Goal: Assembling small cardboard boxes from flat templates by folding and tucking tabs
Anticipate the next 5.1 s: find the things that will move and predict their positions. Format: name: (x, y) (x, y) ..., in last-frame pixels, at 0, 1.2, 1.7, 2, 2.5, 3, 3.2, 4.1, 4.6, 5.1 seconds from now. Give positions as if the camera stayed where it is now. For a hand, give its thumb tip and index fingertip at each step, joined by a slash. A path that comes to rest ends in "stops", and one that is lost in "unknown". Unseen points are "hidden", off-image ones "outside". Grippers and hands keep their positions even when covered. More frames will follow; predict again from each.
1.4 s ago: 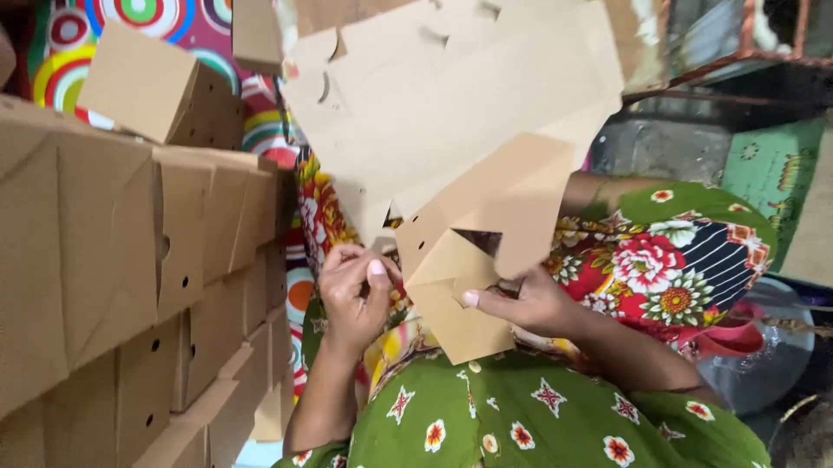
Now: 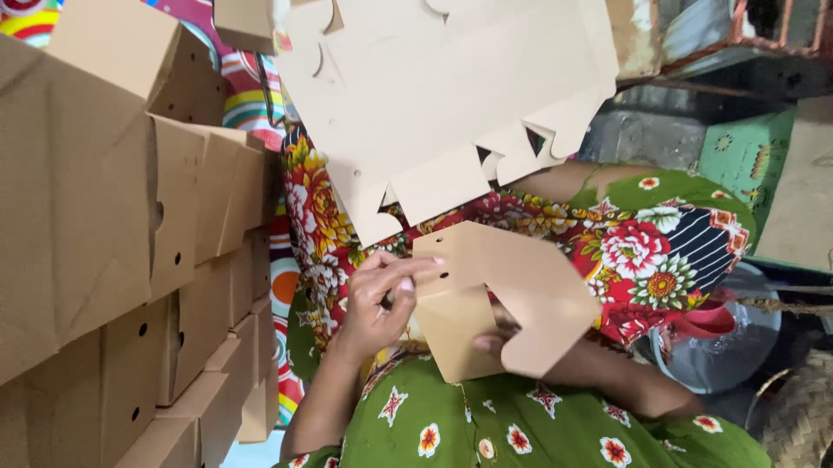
brown cardboard box: (488, 299) (500, 79) (489, 86) (471, 93) (446, 118) (488, 93) (506, 78) (457, 153) (378, 283) (364, 297)
left hand: (411, 284)/(442, 259) (406, 209)/(368, 150) (423, 164)/(369, 112) (423, 164)/(399, 130) (401, 192)/(395, 197) (428, 166)/(431, 137) (432, 152)/(436, 133) (415, 230)/(381, 182) (351, 329)/(336, 303) (331, 323)/(305, 282)
right hand: (511, 266)/(515, 243) (555, 120)/(575, 55) (499, 150)/(535, 58) (488, 165)/(510, 96) (487, 167)/(514, 106) (505, 146)/(526, 70) (510, 130)/(544, 48) (495, 176)/(491, 127) (408, 273)/(398, 232) (396, 254)/(378, 244)

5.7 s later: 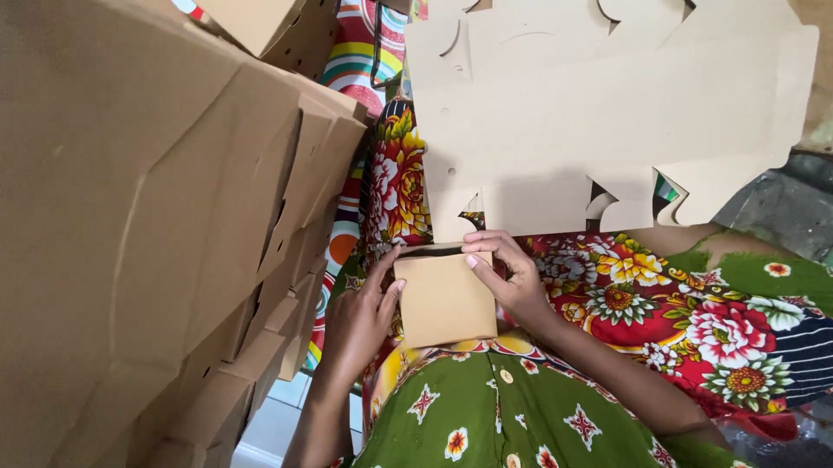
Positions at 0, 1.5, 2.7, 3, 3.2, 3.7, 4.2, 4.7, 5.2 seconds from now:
brown cardboard box: (445, 296) (519, 328) outside stops
brown cardboard box template: (599, 117) (599, 117) (599, 117) (599, 117) (576, 112) (556, 53) (595, 5) (587, 16) (475, 253)
stack of flat cardboard templates: (599, 124) (599, 124) (599, 124) (599, 124) (572, 117) (557, 53) outside outside outside
left hand: (397, 288)/(391, 250) (385, 305)/(399, 275) (429, 291)/(444, 264) (429, 284)/(438, 256) (434, 293)/(448, 258) (432, 301)/(441, 265) (443, 299)/(459, 265) (440, 297)/(450, 261) (407, 348)/(420, 334)
right hand: (469, 261)/(465, 252) (558, 347)/(554, 276) outside (516, 244)/(493, 167) (585, 219)/(523, 190) (586, 176)/(550, 150) (533, 179)/(519, 113) (541, 138)/(520, 116) (591, 320)/(565, 328)

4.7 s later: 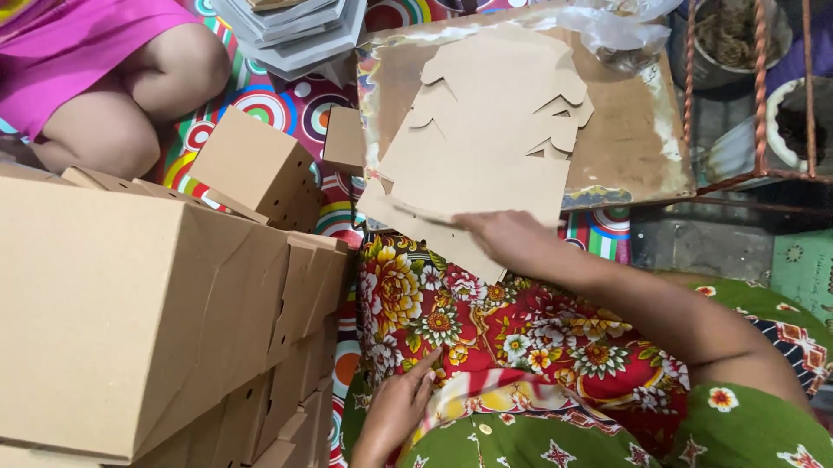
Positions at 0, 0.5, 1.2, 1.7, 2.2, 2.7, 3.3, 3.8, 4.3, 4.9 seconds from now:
brown cardboard box template: (475, 156) (444, 326) (591, 328) (481, 339) stops
brown cardboard box: (124, 312) (124, 312) (124, 312) (380, 238) (368, 360) (254, 127) (226, 153) (226, 153) hidden hidden
brown cardboard box: hidden hidden hidden hidden (291, 320) (291, 320) (348, 313) (387, 330) (279, 125) (215, 155)
left hand: (431, 377)/(435, 345) (414, 438)/(424, 423) (419, 393)/(425, 368) (410, 367)/(423, 376) (410, 371)/(419, 365) (423, 368)/(426, 324) (419, 376)/(435, 345) (426, 391)/(444, 366) (441, 400)/(459, 372) (455, 395)/(474, 375)
right hand: (469, 232)/(453, 222) (550, 361)/(529, 372) (534, 338)/(513, 311) (431, 306)/(429, 280) (403, 342)/(387, 277) (310, 118)/(320, 115) (433, 325)/(363, 280) (447, 316)/(405, 283) (348, 111)/(345, 121) (370, 283)/(286, 272)

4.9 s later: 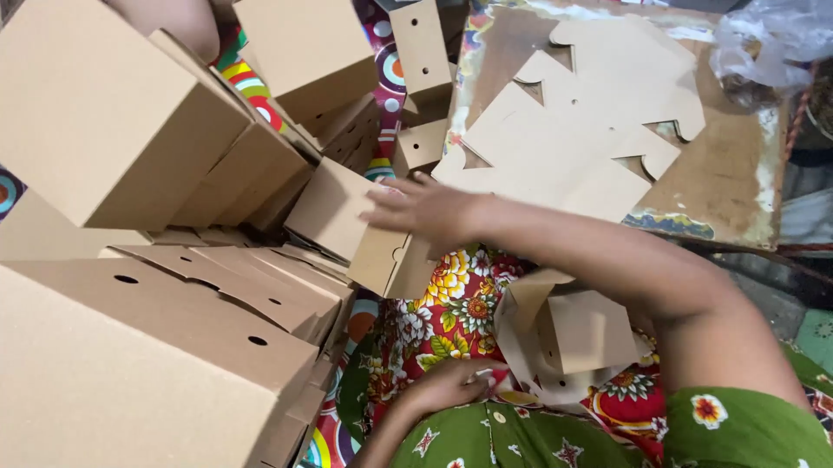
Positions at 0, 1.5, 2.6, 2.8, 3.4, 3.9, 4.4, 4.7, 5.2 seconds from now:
brown cardboard box template: (527, 335) (527, 335) (527, 335) (527, 335) (588, 318) (601, 331) (580, 396) (542, 390) (517, 372)
brown cardboard box: (391, 260) (359, 209) stops
brown cardboard box: (588, 331) (603, 322) (504, 148) (453, 128) (433, 159) stops
left hand: (484, 383)/(505, 368) (490, 388)/(511, 372) (492, 382)/(507, 368) (491, 376)/(504, 364) (492, 384)/(504, 379) (476, 393)/(493, 380) (465, 404)/(478, 377) (450, 410)/(461, 382) (470, 404)/(487, 379)
right hand: (439, 250)/(357, 215) (609, 326)/(610, 281) (545, 161)/(549, 150) (502, 138)/(507, 117) (523, 387)/(534, 334) (592, 394)/(578, 365) (601, 437)/(585, 441) (552, 393)/(518, 353) (539, 387)/(514, 351)

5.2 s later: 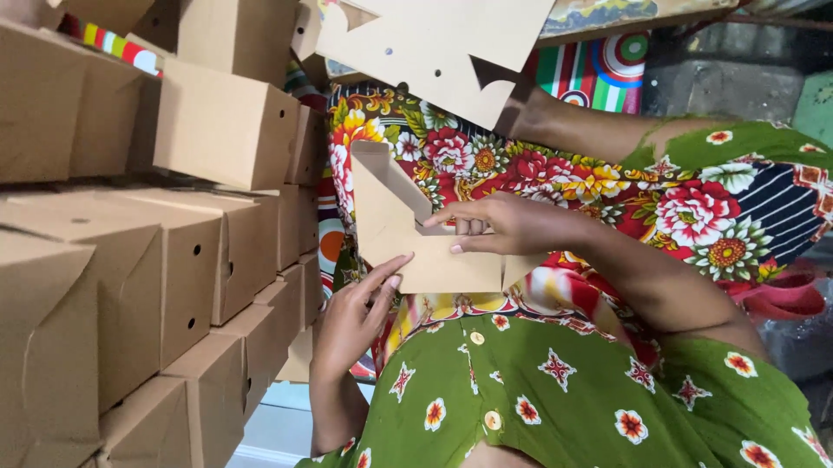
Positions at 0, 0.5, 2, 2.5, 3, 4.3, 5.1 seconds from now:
brown cardboard box template: (423, 241) (445, 229) (426, 226) (435, 231) (424, 221) (434, 219) (437, 216)
left hand: (394, 285)/(409, 258) (403, 265)/(406, 233) (396, 259)/(394, 245) (411, 264)/(409, 258) (426, 281)/(422, 259) (369, 249)/(362, 208) (374, 250)/(358, 206)
right hand: (456, 249)/(430, 223) (535, 276)/(519, 256) (497, 264)/(476, 231) (493, 264)/(466, 239) (452, 275)/(417, 241) (425, 235)/(411, 212) (508, 244)/(501, 237)

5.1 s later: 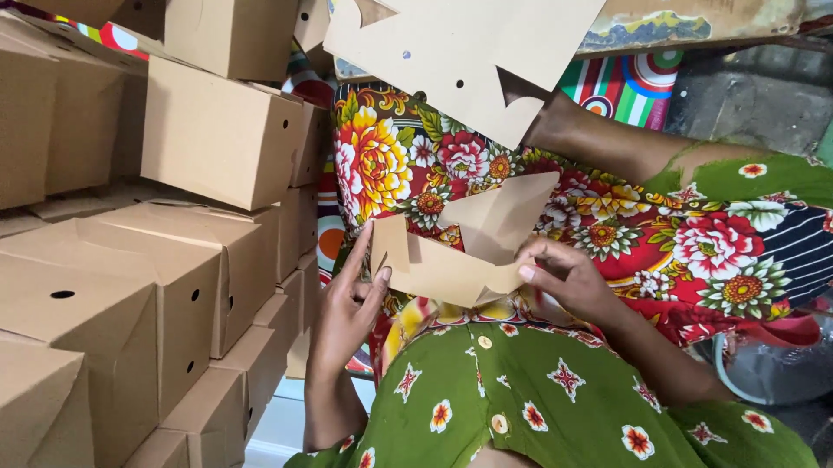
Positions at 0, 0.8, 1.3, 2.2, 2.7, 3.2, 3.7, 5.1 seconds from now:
brown cardboard box template: (456, 254) (440, 251) (447, 253) (452, 257) (460, 266) (464, 279) (469, 290) (470, 314)
left hand: (383, 277)/(367, 228) (393, 285)/(350, 230) (401, 287)/(352, 227) (440, 303)/(408, 231) (437, 295)/(390, 224) (447, 314)/(392, 239) (452, 328)/(409, 250) (431, 339)/(410, 281)
right hand: (522, 271)/(515, 262) (467, 257)/(473, 244) (468, 248)/(465, 248) (460, 256)/(456, 239) (438, 269)/(438, 246) (450, 269)/(448, 263) (459, 299)/(477, 292) (478, 310)/(462, 275)

